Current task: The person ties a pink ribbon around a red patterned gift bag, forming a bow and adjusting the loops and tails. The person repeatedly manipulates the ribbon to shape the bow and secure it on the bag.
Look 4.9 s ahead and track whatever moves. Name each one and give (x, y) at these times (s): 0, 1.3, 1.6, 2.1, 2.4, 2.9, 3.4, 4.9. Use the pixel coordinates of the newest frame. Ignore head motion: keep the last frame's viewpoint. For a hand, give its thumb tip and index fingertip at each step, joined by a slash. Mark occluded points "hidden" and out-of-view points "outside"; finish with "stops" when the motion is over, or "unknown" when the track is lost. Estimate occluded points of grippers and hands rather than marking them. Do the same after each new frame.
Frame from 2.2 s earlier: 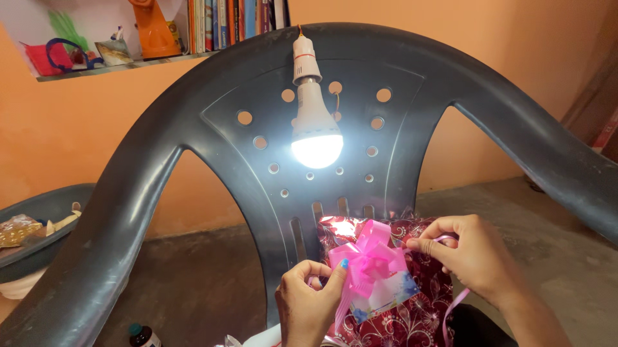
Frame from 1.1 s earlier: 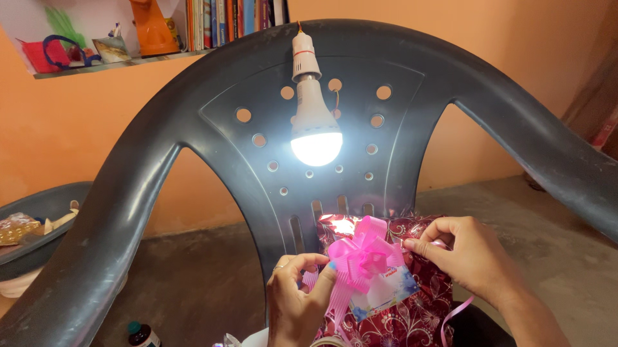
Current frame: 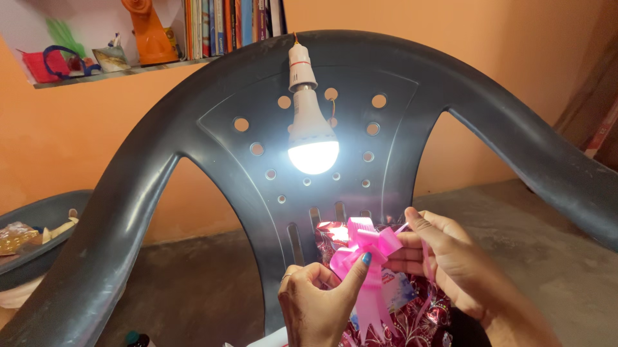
pink ribbon bow: (366, 254) (382, 258) (377, 260) (349, 253) (352, 263) (384, 245) (365, 183) (301, 308)
pink pull-bow ribbon: hidden (305, 291) (305, 291) hidden hidden hidden (312, 290) (182, 205)
left hand: (366, 262)/(332, 294) (387, 277)/(384, 252) (377, 263)/(380, 253) (329, 242)/(347, 238) (326, 248)/(341, 241) (331, 230)/(359, 230) (301, 300)/(293, 295) (154, 93)/(158, 94)
right hand: (411, 204)/(398, 220) (425, 207)/(406, 227) (421, 207)/(405, 221) (400, 224)/(400, 244) (378, 265)/(376, 233) (367, 271)/(362, 215) (357, 191)/(350, 181) (289, 320)/(303, 272)

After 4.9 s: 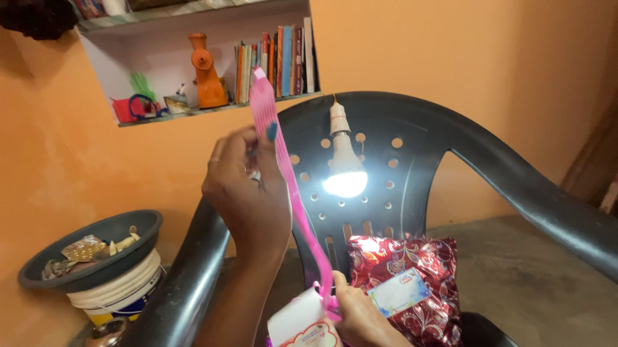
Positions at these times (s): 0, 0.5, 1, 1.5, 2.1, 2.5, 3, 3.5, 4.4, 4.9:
pink pull-bow ribbon: (293, 193) (282, 183) (334, 228) (310, 242) (312, 243) (317, 247) (332, 257) (344, 270) (332, 251) (327, 249)
left hand: (265, 137)/(264, 137) (228, 126)/(235, 138) (342, 264)/(358, 282) (341, 284)/(343, 280) (323, 270)/(330, 273) (347, 285)/(337, 279) (340, 277)/(344, 277) (352, 279)/(355, 281) (346, 269)/(345, 270) (346, 266)/(339, 259)
right hand: (319, 313)/(330, 275) (352, 288)/(336, 272) (345, 247)/(332, 260) (363, 269)/(353, 280) (356, 291)/(351, 285) (359, 297)/(367, 276) (377, 284)/(367, 280) (355, 288)/(363, 284) (358, 274)/(350, 285) (357, 283)/(350, 288)

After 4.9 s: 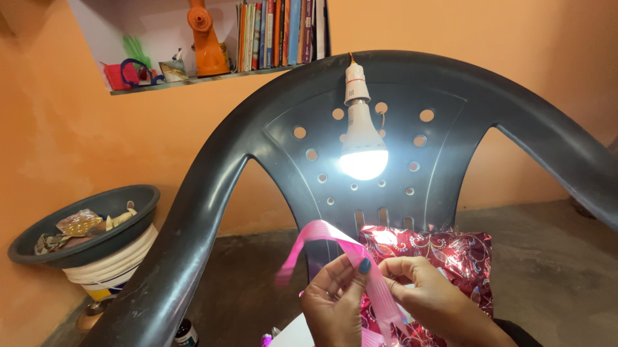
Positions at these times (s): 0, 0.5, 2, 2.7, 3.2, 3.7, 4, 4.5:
pink pull-bow ribbon: (343, 243) (313, 240) (294, 262) (365, 284) (415, 229) (407, 248) (375, 247) (354, 236)
left hand: (366, 264)/(357, 254) (328, 252)/(318, 242) (357, 269)/(352, 271) (368, 276)/(333, 285) (371, 272)/(334, 279) (356, 260)/(323, 275) (328, 256)/(302, 281) (317, 252)/(291, 279)
right hand: (377, 283)/(368, 287) (366, 307)/(361, 298) (365, 274)/(358, 256) (369, 289)/(374, 268) (406, 241)/(396, 232) (397, 270)/(401, 242) (378, 291)/(379, 282) (362, 296)/(357, 298)

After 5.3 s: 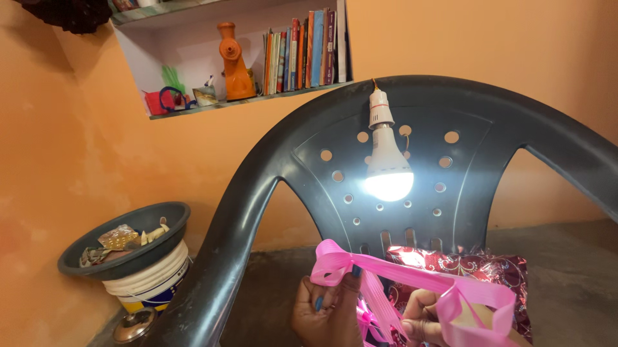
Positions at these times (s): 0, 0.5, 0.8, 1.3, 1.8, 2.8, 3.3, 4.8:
pink pull-bow ribbon: (396, 274) (396, 272) (392, 271) (342, 267) (340, 265) (366, 267) (350, 262) (338, 262)
left hand: (356, 271)/(341, 285) (355, 267)/(334, 293) (347, 267)/(326, 293) (348, 282)/(323, 296) (353, 288)/(328, 291) (373, 283)/(348, 288) (370, 284)/(345, 286) (354, 289)/(330, 285)
right hand: (400, 325)/(412, 331) (415, 338)/(418, 339) (420, 333)/(421, 329) (454, 341)/(462, 331) (445, 325)/(438, 302) (399, 311)/(398, 310) (410, 325)/(400, 312) unknown

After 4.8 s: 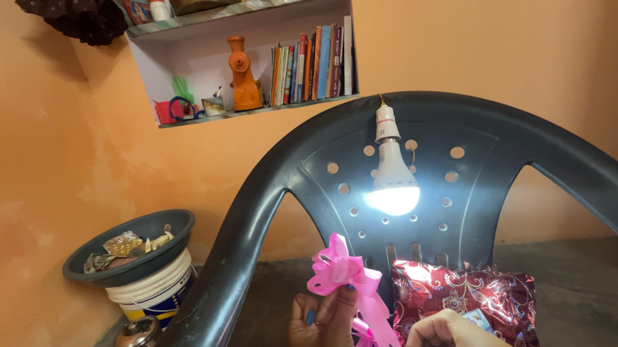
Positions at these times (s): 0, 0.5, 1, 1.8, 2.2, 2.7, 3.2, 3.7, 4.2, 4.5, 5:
pink pull-bow ribbon: (344, 274) (347, 274) (365, 285) (421, 313) (421, 300) (412, 291) (412, 291) (401, 295) (412, 301) stops
left hand: (359, 302)/(335, 297) (351, 305)/(327, 296) (365, 309)/(343, 296) (400, 325)/(386, 318) (417, 323)/(397, 288) (405, 317)/(407, 300) (397, 316)/(407, 307) (398, 326)/(400, 315) (396, 328)/(401, 305) (397, 328)/(403, 303) (395, 329)/(405, 300)

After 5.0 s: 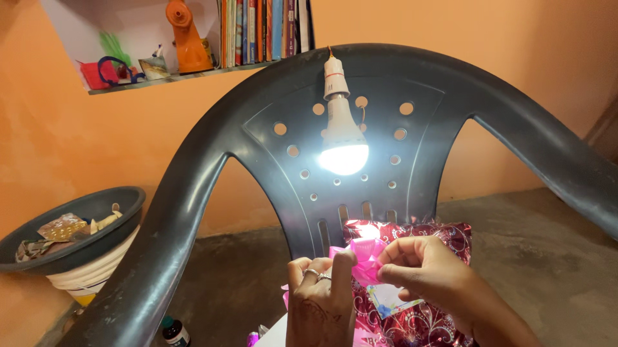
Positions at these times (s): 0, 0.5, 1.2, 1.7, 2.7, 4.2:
pink pull-bow ribbon: (362, 261) (372, 269) (376, 285) (377, 293) (378, 295) (345, 246)
left hand: (344, 285)/(351, 257) (346, 276)/(355, 263) (361, 289)/(361, 273) (357, 290)/(361, 276) (351, 296)/(358, 280) (343, 260)/(329, 242)
right hand: (376, 268)/(382, 272) (379, 264)/(375, 250) (379, 268)/(367, 258) (376, 273)/(368, 275) (375, 272)/(363, 264) (372, 249)/(370, 236)

